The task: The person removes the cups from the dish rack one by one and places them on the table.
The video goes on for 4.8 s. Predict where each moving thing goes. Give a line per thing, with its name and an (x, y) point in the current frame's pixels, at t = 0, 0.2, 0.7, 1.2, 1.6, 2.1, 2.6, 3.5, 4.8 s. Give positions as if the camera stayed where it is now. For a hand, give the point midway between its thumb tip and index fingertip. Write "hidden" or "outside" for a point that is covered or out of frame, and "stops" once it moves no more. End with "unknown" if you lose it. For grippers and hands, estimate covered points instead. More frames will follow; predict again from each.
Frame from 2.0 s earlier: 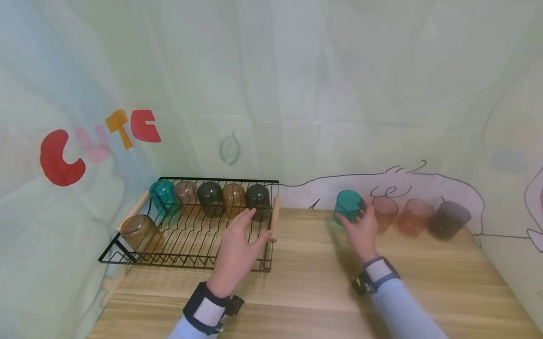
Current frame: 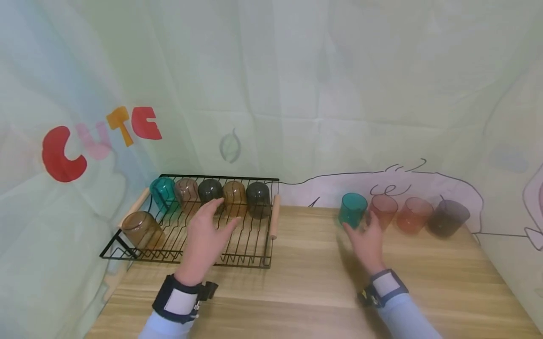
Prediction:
amber plastic cup: (143, 231) (143, 231) hidden hidden hidden (150, 231) (150, 230) (202, 199) (305, 214)
left hand: (222, 208) (201, 203) (158, 203) (153, 211) (154, 215) (150, 220) (148, 221) (191, 194) (281, 209)
right hand: (346, 214) (347, 216) (333, 228) (322, 240) (321, 240) (322, 241) (324, 240) (324, 237) (307, 230)

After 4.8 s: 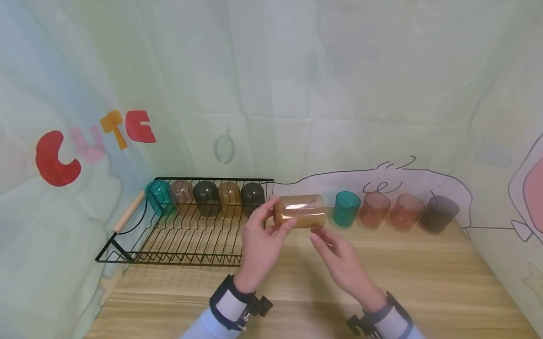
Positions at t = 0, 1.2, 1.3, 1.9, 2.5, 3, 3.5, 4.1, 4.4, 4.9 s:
amber plastic cup: (300, 212) (309, 217) (309, 218) (309, 220) (309, 218) (310, 204) (313, 208) stops
left hand: (277, 208) (294, 223) (295, 224) (295, 229) (295, 226) (271, 213) (257, 212) stops
right hand: (303, 228) (305, 216) (304, 216) (301, 222) (302, 218) (305, 205) stops

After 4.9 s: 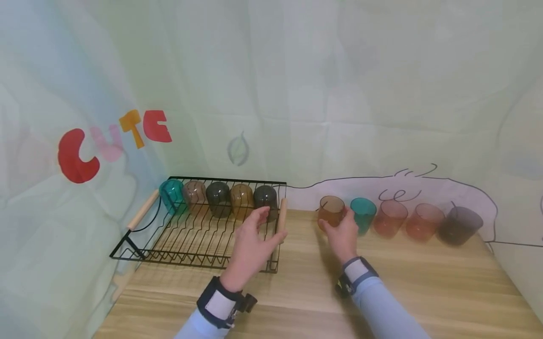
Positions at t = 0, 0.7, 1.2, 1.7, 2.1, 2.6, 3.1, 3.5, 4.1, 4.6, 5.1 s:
dark grey plastic cup: (266, 200) (266, 200) (266, 200) (266, 200) (266, 200) (266, 200) (272, 201) (269, 211) (263, 219) (262, 199) (277, 195)
left hand: (268, 218) (245, 207) (233, 200) (252, 198) (265, 205) (266, 203) (265, 202) (259, 206) (251, 210) (244, 195) (251, 195)
right hand: (322, 212) (323, 216) (325, 222) (314, 237) (309, 244) (306, 248) (306, 247) (305, 246) (310, 242) (315, 232) (320, 225)

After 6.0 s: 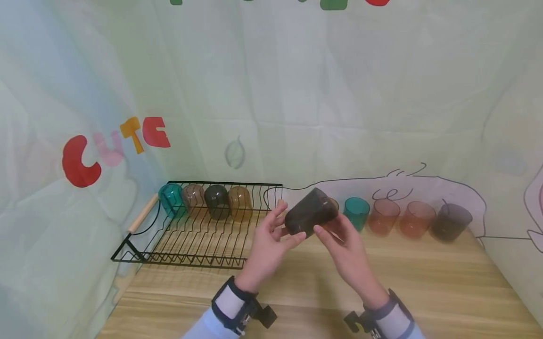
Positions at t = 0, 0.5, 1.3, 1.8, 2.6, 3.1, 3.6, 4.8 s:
dark grey plastic cup: (309, 213) (313, 220) (314, 224) (347, 216) (462, 238) (470, 245) (470, 246) (468, 250)
left hand: (286, 217) (296, 229) (298, 231) (272, 217) (246, 213) (247, 215) (247, 217) (226, 202)
right hand: (309, 217) (306, 219) (306, 224) (338, 217) (446, 233) (459, 241) (461, 242) (366, 230)

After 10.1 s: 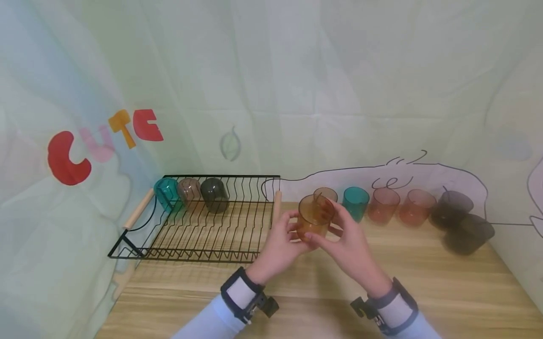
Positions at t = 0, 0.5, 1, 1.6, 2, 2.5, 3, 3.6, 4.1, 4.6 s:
amber plastic cup: (313, 219) (331, 214) (386, 210) (422, 224) (424, 231) stops
left hand: (300, 224) (290, 216) (260, 206) (254, 206) (253, 207) (243, 203) (213, 188) (214, 187) (220, 187) (221, 189)
right hand: (306, 215) (324, 211) (379, 206) (413, 222) (416, 225) (416, 227) (412, 224) (353, 217) (303, 235) (295, 241)

